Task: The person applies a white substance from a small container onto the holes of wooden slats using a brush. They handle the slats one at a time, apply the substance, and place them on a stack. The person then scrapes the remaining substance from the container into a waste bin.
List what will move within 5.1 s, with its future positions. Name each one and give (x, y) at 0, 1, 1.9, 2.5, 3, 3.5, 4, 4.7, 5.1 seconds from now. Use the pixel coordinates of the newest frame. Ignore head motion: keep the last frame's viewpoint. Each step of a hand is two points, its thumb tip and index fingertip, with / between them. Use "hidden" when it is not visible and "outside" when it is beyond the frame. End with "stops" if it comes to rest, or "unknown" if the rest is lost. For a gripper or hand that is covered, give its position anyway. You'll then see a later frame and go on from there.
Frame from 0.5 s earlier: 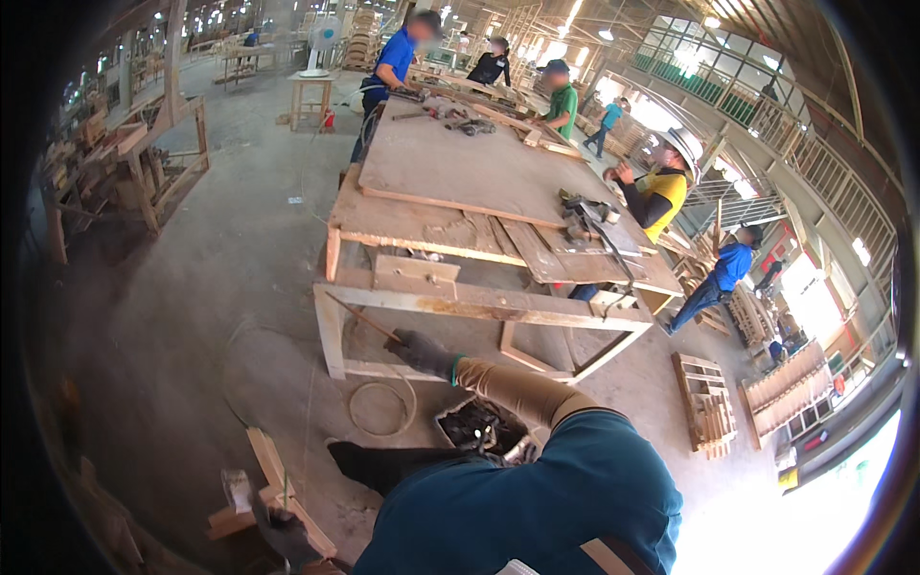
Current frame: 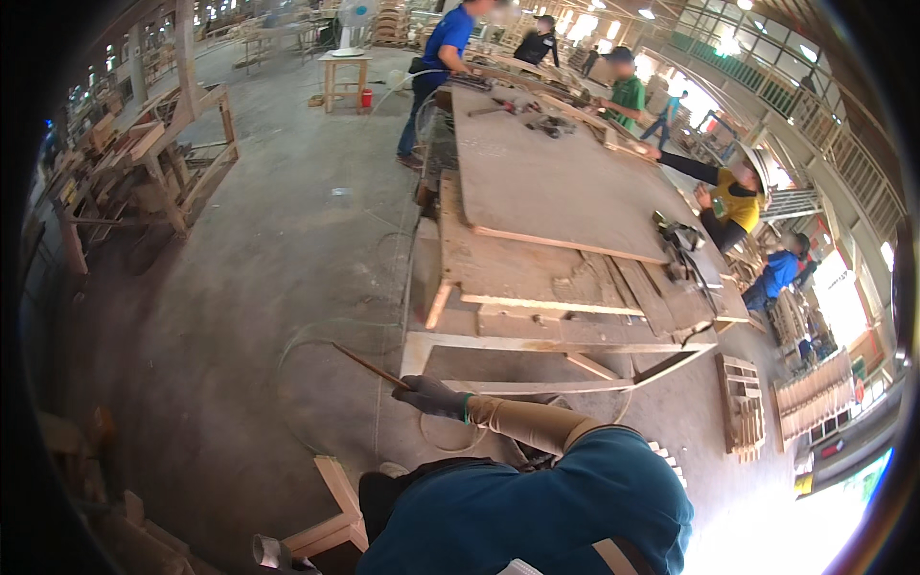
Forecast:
small clear container of white glue: (267, 552) (148, 339) (140, 254) (178, 170) (248, 124) (248, 115) (272, 98) (328, 67) (328, 60)
thin wooden brush stick: (374, 368) (317, 256) (251, 126) (285, 168) (296, 190) (329, 108) (348, 131) (372, 90) (395, 81)
left hand: (281, 548)/(286, 545) (152, 335)/(157, 337) (139, 251)/(142, 253) (179, 170)/(177, 174) (245, 125)/(241, 129) (255, 113)/(252, 117) (287, 95)/(285, 101) (325, 67)/(325, 71) (327, 60)/(327, 62)
right hand: (391, 394)/(396, 394) (314, 267)/(324, 279) (243, 138)/(247, 147) (276, 169)/(278, 181) (285, 191)/(290, 195) (327, 106)/(330, 111) (341, 129)/(341, 137) (367, 88)/(371, 95) (390, 80)/(393, 85)

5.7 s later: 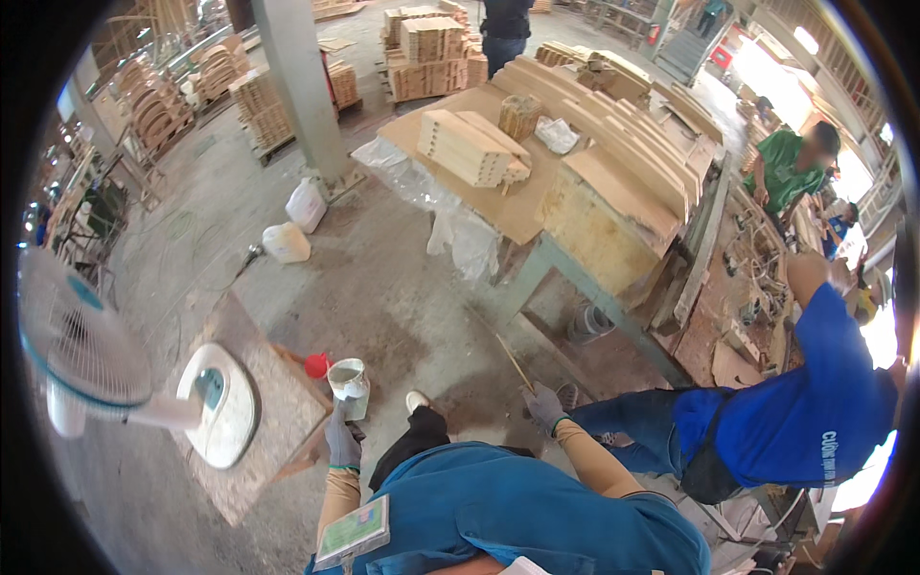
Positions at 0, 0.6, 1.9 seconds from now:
small clear container of white glue: (348, 385) (325, 260) (376, 118)
thin wooden brush stick: (515, 364) (421, 254) (424, 110)
left hand: (341, 401)/(354, 407) (312, 280)/(324, 284) (367, 128)/(372, 134)
right hand: (522, 387)/(531, 393) (427, 276)/(431, 281) (408, 122)/(408, 126)

